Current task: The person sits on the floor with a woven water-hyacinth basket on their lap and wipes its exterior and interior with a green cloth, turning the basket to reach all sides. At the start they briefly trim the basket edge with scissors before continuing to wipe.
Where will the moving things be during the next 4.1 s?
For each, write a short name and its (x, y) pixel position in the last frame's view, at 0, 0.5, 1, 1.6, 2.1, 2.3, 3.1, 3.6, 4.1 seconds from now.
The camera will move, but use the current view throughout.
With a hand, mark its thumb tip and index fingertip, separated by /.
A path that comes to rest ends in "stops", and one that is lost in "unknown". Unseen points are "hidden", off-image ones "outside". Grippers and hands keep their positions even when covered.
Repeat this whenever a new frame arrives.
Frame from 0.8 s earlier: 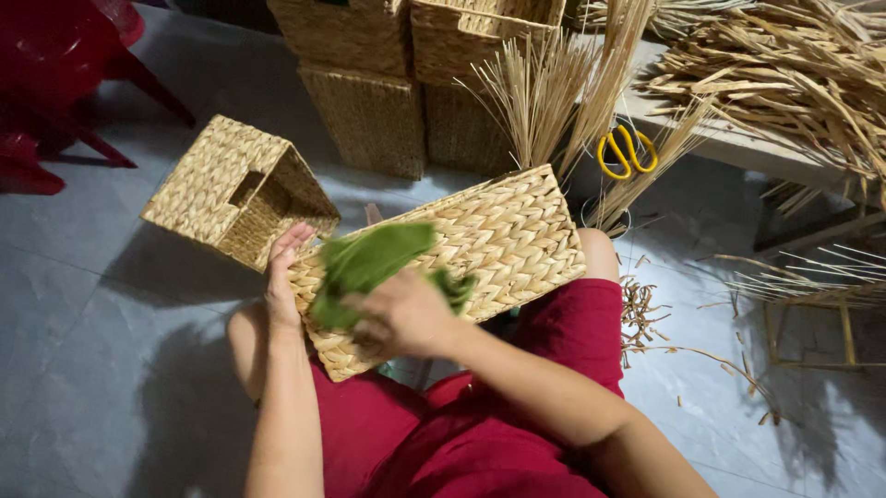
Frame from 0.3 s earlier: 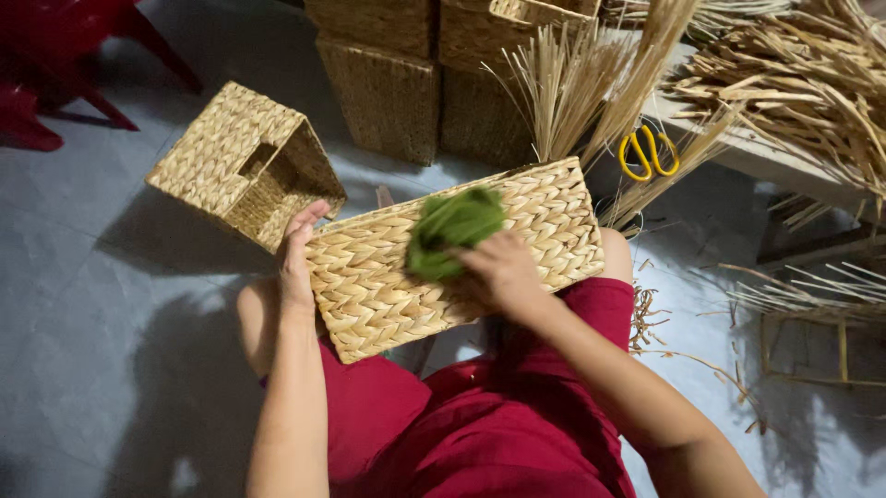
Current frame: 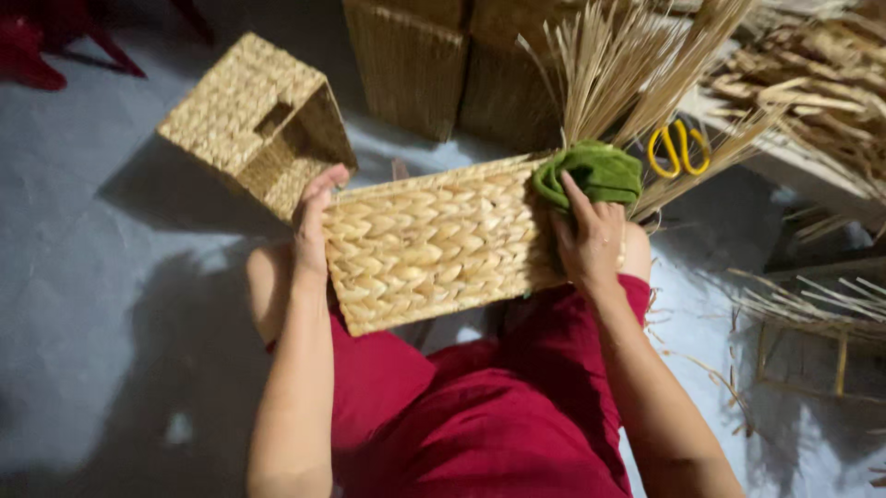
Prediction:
green cloth: (588, 174) (378, 271) (577, 226) (403, 275) (557, 243) (525, 254) (544, 243) (405, 269) (567, 229)
left hand: (323, 195)/(339, 173) (306, 197)/(324, 174) (322, 197)/(339, 175) (315, 190)/(332, 170) (329, 192)/(344, 172) (327, 189)/(343, 169) (324, 186)/(340, 169) (315, 178)/(329, 162) (321, 185)/(336, 172)
right hand: (554, 218)/(559, 178) (372, 336)/(352, 304) (563, 279)/(555, 245) (385, 339)/(362, 308) (551, 295)/(528, 265) (512, 295)/(490, 274) (547, 289)/(523, 260) (405, 316)/(372, 296) (548, 278)/(539, 242)

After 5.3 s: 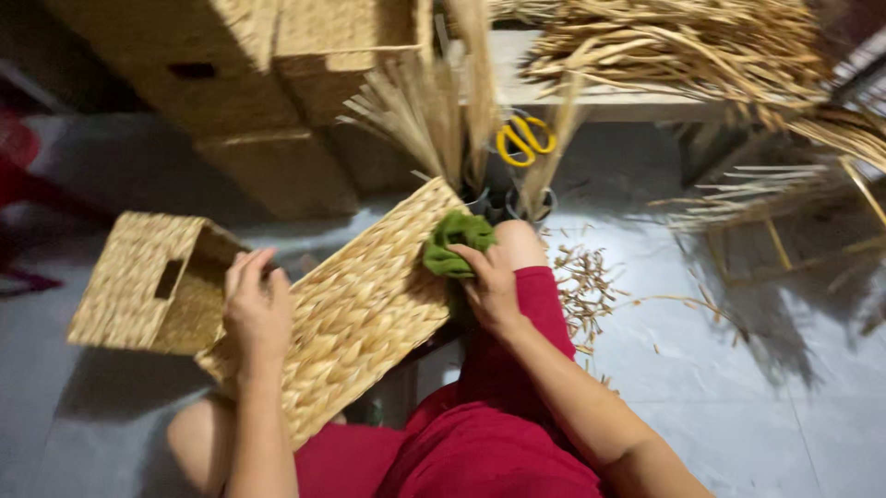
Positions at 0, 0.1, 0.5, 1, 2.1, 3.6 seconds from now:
rectangular woven water-hyacinth basket: (346, 315) (342, 311) (336, 328) (368, 268) (378, 306) (344, 325)
green cloth: (457, 242) (451, 247) (466, 264) (578, 217) (327, 355) (409, 262)
left hand: (275, 273)/(269, 252) (322, 239)/(317, 218) (405, 217)/(395, 225) (254, 237)/(266, 267) (229, 338)/(257, 330) (209, 346)/(242, 345)
right hand: (461, 274)/(454, 249) (456, 269)/(453, 246) (482, 246)/(470, 244) (617, 202)/(583, 190) (319, 438)/(286, 399) (422, 303)/(394, 288)

